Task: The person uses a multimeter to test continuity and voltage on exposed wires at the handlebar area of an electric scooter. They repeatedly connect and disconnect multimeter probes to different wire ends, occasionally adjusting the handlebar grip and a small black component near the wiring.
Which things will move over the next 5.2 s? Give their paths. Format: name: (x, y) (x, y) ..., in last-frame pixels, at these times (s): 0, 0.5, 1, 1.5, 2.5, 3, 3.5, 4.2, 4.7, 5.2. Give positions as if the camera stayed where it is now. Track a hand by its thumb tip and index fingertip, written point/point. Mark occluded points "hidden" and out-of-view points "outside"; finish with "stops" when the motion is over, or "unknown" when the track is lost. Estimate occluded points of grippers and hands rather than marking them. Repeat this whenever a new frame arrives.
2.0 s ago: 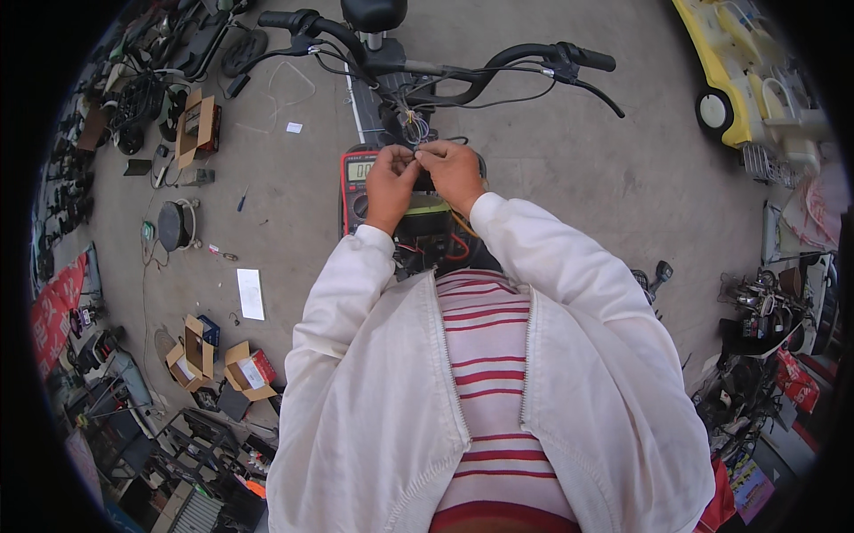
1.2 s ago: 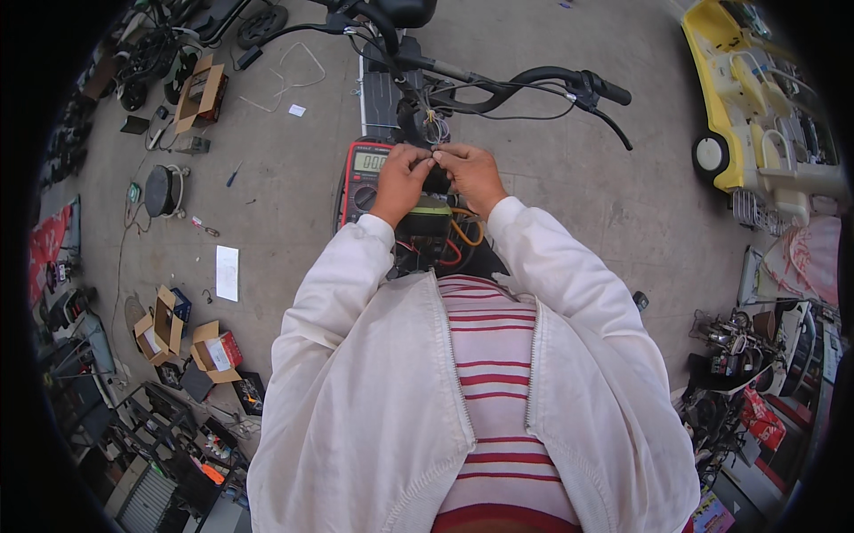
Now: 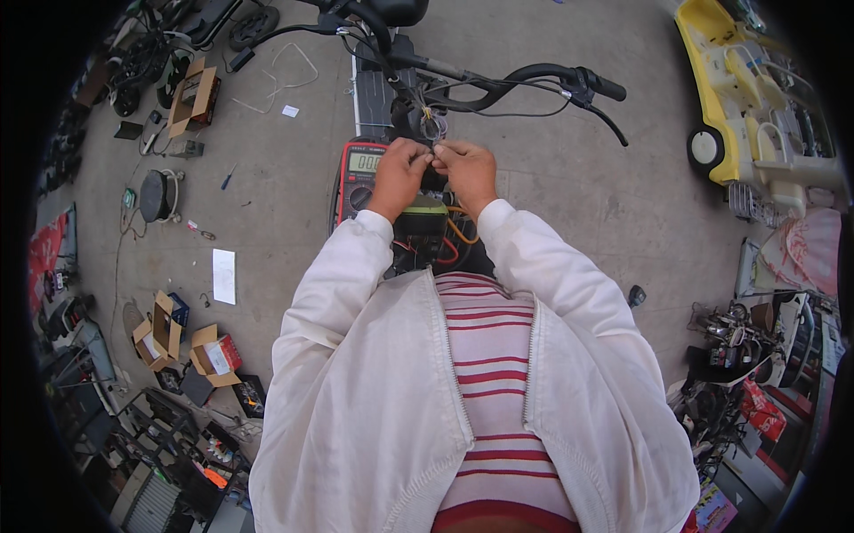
bundle of thin colored wires: (432, 129) (434, 127) (427, 128) (426, 127) (425, 128) (423, 129) (418, 132) (415, 129) (399, 131) (393, 132)
left hand: (428, 158)/(426, 155) (427, 155)/(425, 152) (419, 157)/(421, 157) (421, 158)/(419, 155) (422, 155)/(415, 153) (421, 152)/(418, 152) (409, 158)/(407, 156) (404, 129)/(401, 125) (400, 135)/(400, 128) (400, 134)/(399, 128)
right hand: (439, 146)/(436, 145) (439, 145)/(435, 145) (438, 150)/(428, 141) (436, 148)/(431, 142) (434, 146)/(437, 141) (433, 145)/(433, 137) (423, 129)/(423, 122) (449, 131)/(445, 126) (427, 142)/(430, 136) (426, 144)/(428, 145)

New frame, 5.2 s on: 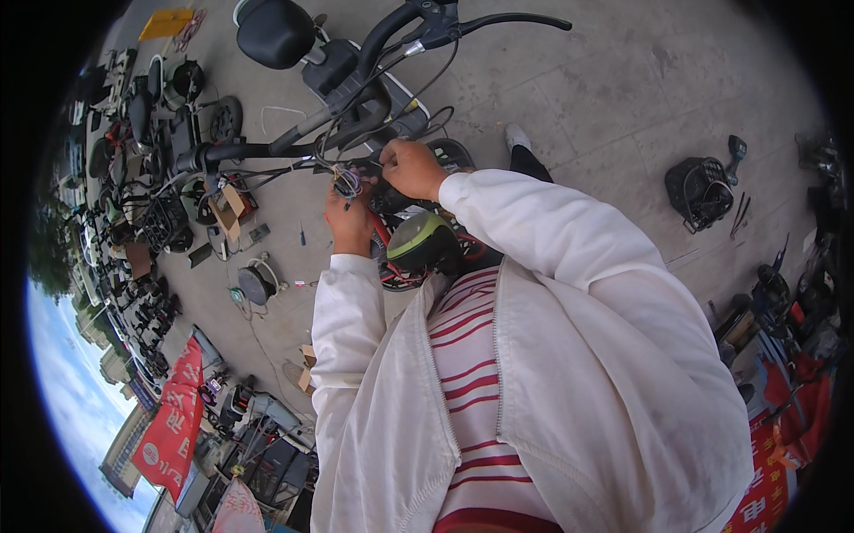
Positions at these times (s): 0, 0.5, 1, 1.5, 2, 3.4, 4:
left hand: (356, 176)/(353, 169) (356, 175)/(351, 169) (361, 166)/(361, 163) (358, 171)/(360, 156) (364, 182)/(358, 157) (347, 188)/(348, 173) (338, 168)/(346, 168)
right hand: (383, 168)/(386, 165) (385, 175)/(388, 171) (381, 169)/(379, 160) (369, 168)/(370, 162) (365, 172)/(366, 164) (369, 172)/(367, 171) (372, 169)/(372, 159)

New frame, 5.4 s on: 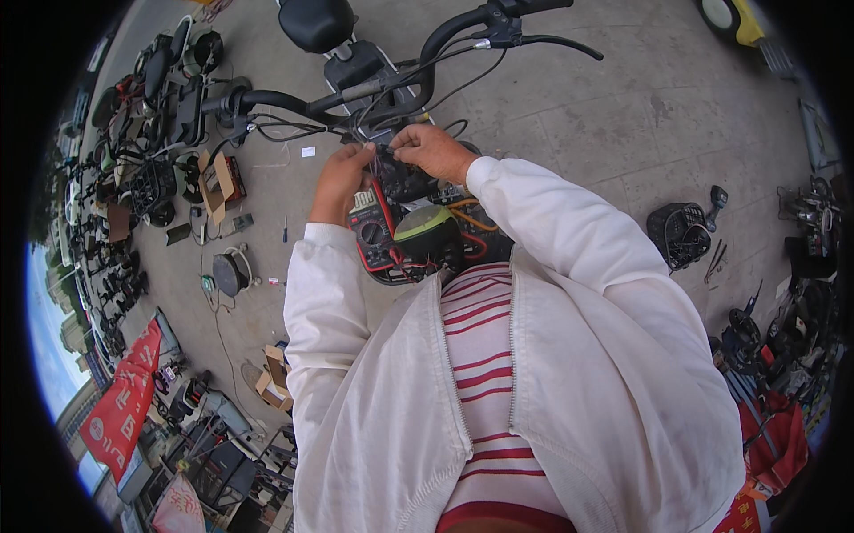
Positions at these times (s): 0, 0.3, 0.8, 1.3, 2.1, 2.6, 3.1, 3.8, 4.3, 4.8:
left hand: (372, 143)/(370, 158) (373, 142)/(371, 157) (373, 143)/(372, 157) (374, 142)/(370, 157) (374, 142)/(370, 158) (375, 143)/(366, 137) (375, 149)/(373, 141) stops

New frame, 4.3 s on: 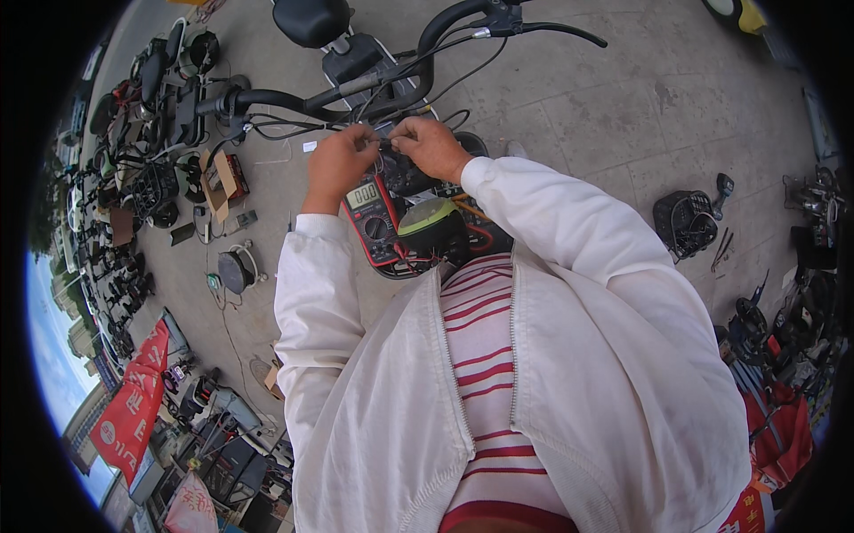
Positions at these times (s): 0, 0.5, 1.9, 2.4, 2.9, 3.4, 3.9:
left hand: (374, 146)/(369, 139) (374, 146)/(371, 141) (377, 183)/(374, 174) (389, 173)/(386, 168) (392, 164)/(390, 164) (384, 167)/(383, 164) (385, 170)/(388, 171)
right hand: (394, 143)/(394, 139) (391, 147)/(393, 138) (410, 149)/(406, 139) (406, 159)/(410, 152) (418, 159)/(417, 155) (415, 173)/(413, 168) (407, 185)/(408, 180)

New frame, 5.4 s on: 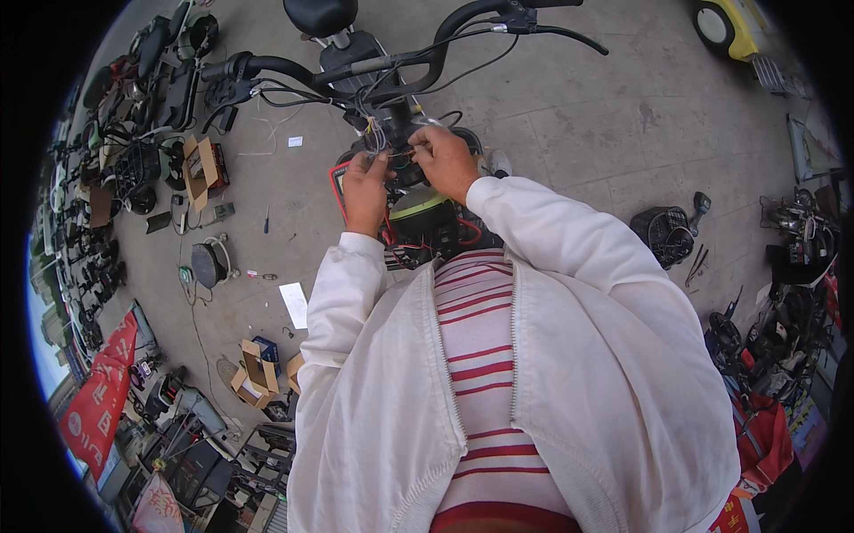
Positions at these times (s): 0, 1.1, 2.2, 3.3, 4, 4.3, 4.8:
left hand: (384, 154)/(386, 153) (384, 151)/(385, 150) (388, 146)/(388, 144) (387, 143)/(385, 135) stops
right hand: (419, 149)/(416, 141) (397, 149)/(400, 144) (402, 137)/(406, 140) (413, 146)/(403, 140) (419, 146)/(397, 139) (408, 141)/(407, 133) (412, 130)/(415, 138)

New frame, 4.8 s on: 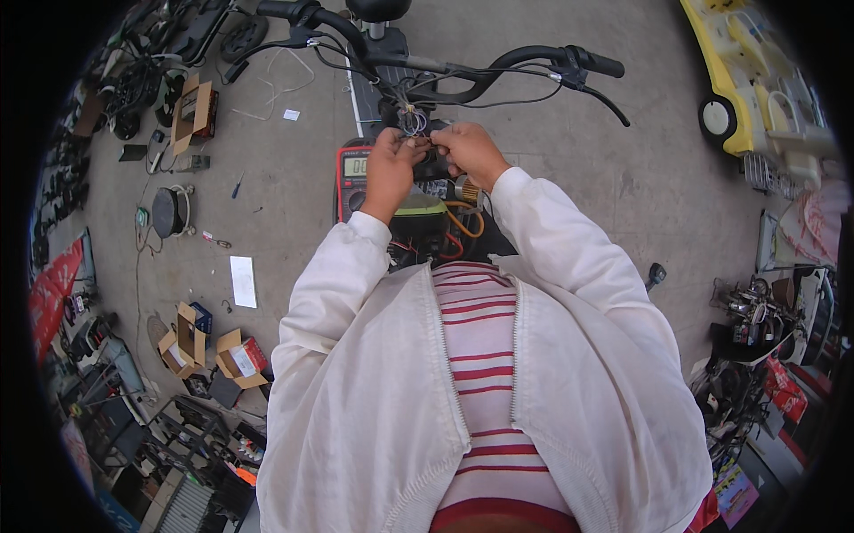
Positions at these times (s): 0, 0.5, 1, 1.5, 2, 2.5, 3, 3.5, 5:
bundle of thin colored wires: (414, 124) (412, 123) (414, 123) (413, 123) (411, 123) (413, 122) (410, 122) (403, 123) (392, 128)
left hand: (412, 139)/(413, 135) (411, 139)/(412, 133) (414, 139)/(413, 134) (411, 139)/(412, 135) (410, 140)/(412, 136) (411, 138)/(412, 137) (409, 137)/(410, 133) (405, 140)/(405, 138) (390, 142)/(391, 145)
right hand: (437, 136)/(437, 145) (429, 146)/(427, 133) (433, 132)/(436, 140) (448, 146)/(439, 128) (440, 143)/(439, 138) (440, 145)/(442, 140) (428, 136)/(428, 150) (595, 31)/(591, 38) (571, 19)/(550, 53)

